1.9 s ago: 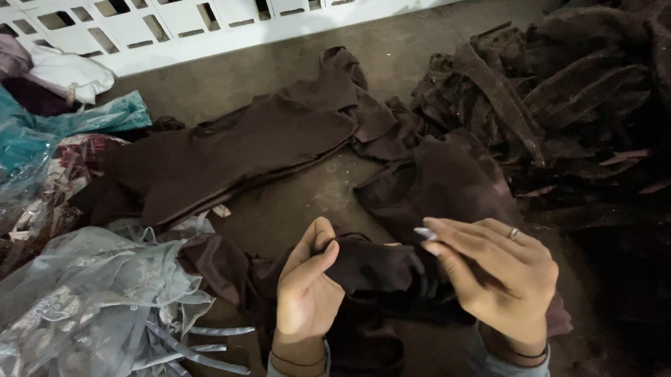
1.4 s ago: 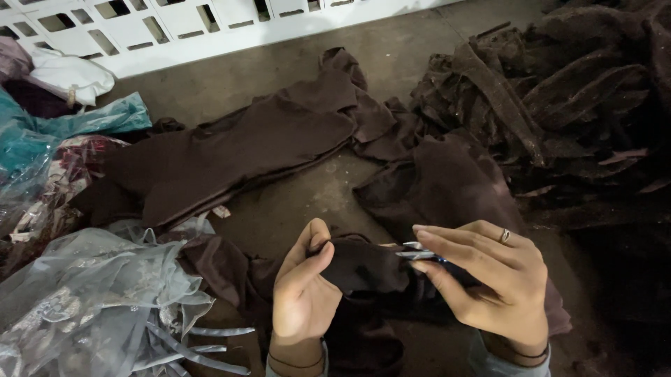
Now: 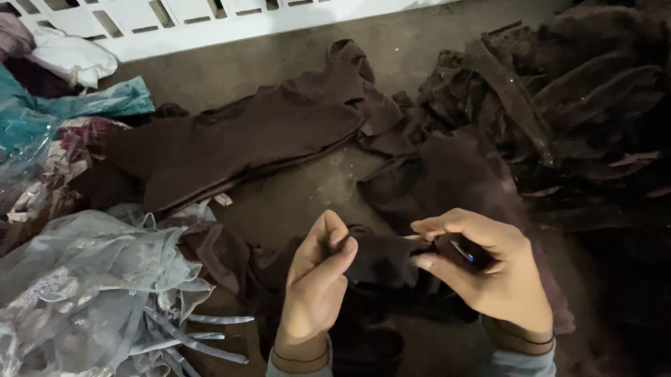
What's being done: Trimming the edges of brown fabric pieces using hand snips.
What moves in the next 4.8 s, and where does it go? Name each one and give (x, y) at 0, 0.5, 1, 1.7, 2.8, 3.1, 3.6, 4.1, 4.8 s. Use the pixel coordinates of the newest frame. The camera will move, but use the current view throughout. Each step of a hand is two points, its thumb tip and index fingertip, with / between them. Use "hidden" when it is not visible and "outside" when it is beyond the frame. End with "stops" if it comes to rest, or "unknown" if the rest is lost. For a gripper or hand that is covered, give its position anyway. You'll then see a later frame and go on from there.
blue-handled thread snips: (463, 251) (464, 242) (449, 248) (449, 232) (448, 239) (445, 247) (448, 252) (453, 248) (457, 244)
dark brown satin fabric piece: (380, 272) (375, 273) (373, 270) (369, 261) (376, 272) (373, 274) (373, 276) (373, 279) (370, 274)
left hand: (351, 242)/(326, 255) (338, 235)/(316, 251) (341, 234)/(321, 246) (329, 234)/(308, 251) (334, 250)/(311, 262) (334, 251)/(309, 264) (339, 254)/(310, 266) (334, 253)/(308, 265) (329, 250)/(306, 260)
right hand: (414, 260)/(421, 235) (425, 245)/(427, 209) (416, 237)/(425, 251) (433, 235)/(430, 207) (428, 244)/(433, 224) (422, 258)/(428, 236) (420, 262)/(428, 239) (426, 253)/(435, 233) (444, 247)/(422, 202)

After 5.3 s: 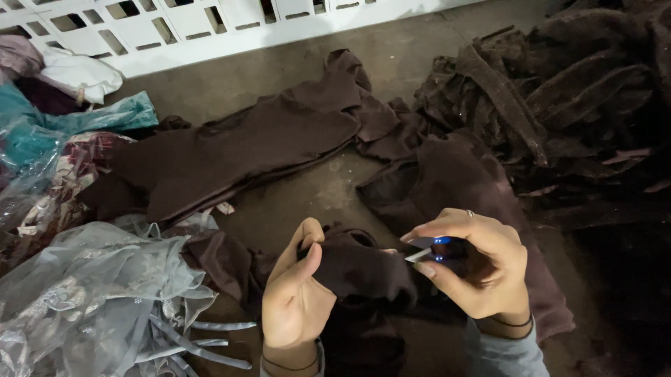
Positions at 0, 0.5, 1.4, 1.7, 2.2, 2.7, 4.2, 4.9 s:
blue-handled thread snips: (436, 249) (433, 257) (434, 261) (437, 256) (450, 241) (464, 211) (392, 238) (406, 229)
dark brown satin fabric piece: (363, 279) (363, 280) (365, 280) (368, 280) (385, 266) (380, 248) (366, 252) (372, 253)
left hand: (319, 244)/(306, 261) (321, 246)/(309, 258) (325, 245)/(313, 257) (326, 247)/(310, 257) (361, 245)/(340, 256) (345, 258)/(328, 256) (351, 234)/(331, 247) (353, 233)/(366, 229)
right hand: (417, 262)/(420, 234) (409, 265)/(418, 242) (412, 268)/(417, 247) (415, 257)/(418, 249) (407, 244)/(412, 245) (431, 209)/(441, 206) (396, 243)/(403, 241) (411, 232)/(422, 234)

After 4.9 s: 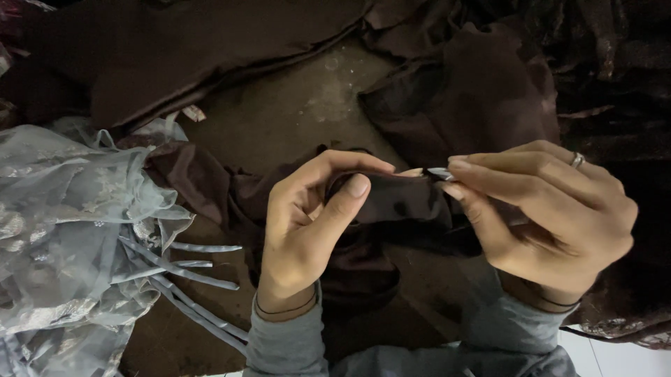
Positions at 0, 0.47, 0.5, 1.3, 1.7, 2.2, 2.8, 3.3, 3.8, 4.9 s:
blue-handled thread snips: (445, 174) (438, 193) (438, 193) (428, 199) (428, 201) (429, 199) (433, 203) (434, 200) (438, 197) (490, 187)
dark brown satin fabric piece: (393, 207) (390, 215) (390, 215) (395, 219) (395, 220) (390, 219) (392, 219) (399, 223) (405, 223) (401, 218)
left hand: (369, 180)/(386, 170) (379, 195)/(378, 157) (378, 196)/(375, 154) (388, 198)/(391, 169) (380, 195)/(391, 169) (367, 187)/(386, 165) (378, 195)/(393, 161) (388, 210)/(394, 165) (390, 213)/(394, 166) (370, 194)/(384, 159)
right hand: (450, 179)/(468, 184) (433, 198)/(453, 185) (433, 198)/(454, 185) (450, 206)/(445, 207) (437, 208)/(445, 199) (445, 208)/(446, 204) (432, 211)/(447, 197) (435, 208)/(446, 195) (441, 207)/(456, 197) (484, 207)/(500, 169)

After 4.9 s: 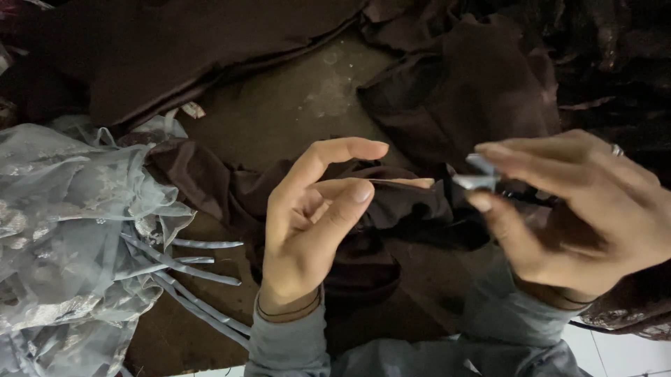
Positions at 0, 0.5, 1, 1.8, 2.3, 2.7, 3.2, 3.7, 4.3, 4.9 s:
blue-handled thread snips: (488, 178) (433, 195) (435, 194) (461, 188) (441, 191) (441, 188) (464, 184) (589, 163) outside (618, 114)
dark brown satin fabric piece: (398, 209) (389, 212) (392, 212) (392, 204) (387, 206) (395, 208) (395, 204) (464, 170) (459, 172) (383, 181)
left hand: (367, 185)/(381, 151) (365, 185)/(376, 152) (366, 184)/(377, 151) (359, 178)/(368, 145) (360, 179)/(371, 148) (369, 187)/(379, 153) (375, 184)/(374, 147) (303, 152)/(318, 139) (250, 149)/(269, 155) (321, 131)/(337, 141)
right hand: (482, 198)/(498, 159) (440, 205)/(453, 194) (445, 205)/(456, 196) (451, 195)/(453, 135) (432, 197)/(445, 177) (450, 197)/(447, 183) (408, 208)/(418, 174) outside outside (555, 85)/(532, 75)

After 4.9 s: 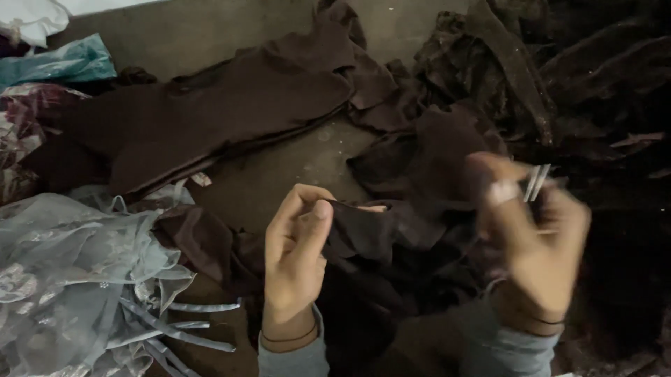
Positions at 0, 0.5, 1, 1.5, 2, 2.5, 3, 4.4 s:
blue-handled thread snips: (537, 191) (519, 221) (613, 237) (605, 234) (606, 217) (459, 235) (539, 210) (556, 203)
dark brown satin fabric piece: (372, 241) (417, 242) (472, 225) (460, 235) (462, 227) (404, 266) (439, 238) (395, 237)
left hand: (324, 203)/(335, 210) (387, 223)/(390, 215) (364, 218)/(365, 226) (343, 227)/(346, 227) (368, 235)/(372, 233) (397, 230)/(399, 232) (417, 248)/(421, 202) (307, 211)/(295, 229)
right hand: (491, 170)/(477, 162) (459, 202)/(473, 231) outside/(662, 247) (659, 197)/(634, 201) outside/(650, 166) (402, 239)/(394, 225) (485, 177)/(496, 188) (500, 173)/(509, 176)

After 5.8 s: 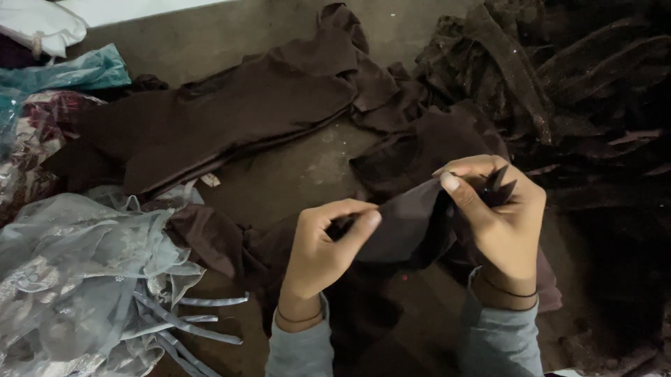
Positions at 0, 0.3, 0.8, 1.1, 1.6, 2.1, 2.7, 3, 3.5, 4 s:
blue-handled thread snips: (493, 191) (469, 194) (451, 214) (455, 205) (446, 204) (454, 237) (428, 258) (426, 257) (431, 253) (424, 245)
dark brown satin fabric piece: (404, 230) (388, 230) (393, 242) (398, 242) (395, 257) (400, 258) (389, 274) stops
left hand: (378, 214)/(385, 214) (353, 198)/(369, 205) (381, 214)/(391, 224) (388, 221)/(398, 226) (409, 239)/(416, 241) (395, 252)/(403, 257) (396, 249)/(404, 254) (396, 244)/(401, 250) (396, 244)/(406, 249) (393, 245)/(400, 250)
right hand: (447, 174)/(448, 175) (431, 184)/(428, 170) (400, 223)/(401, 215) (414, 204)/(418, 219) (409, 204)/(410, 220) (435, 251)/(418, 232) (414, 291)/(403, 263) (409, 284)/(407, 262) (415, 281)/(407, 262) (406, 271)/(399, 258)

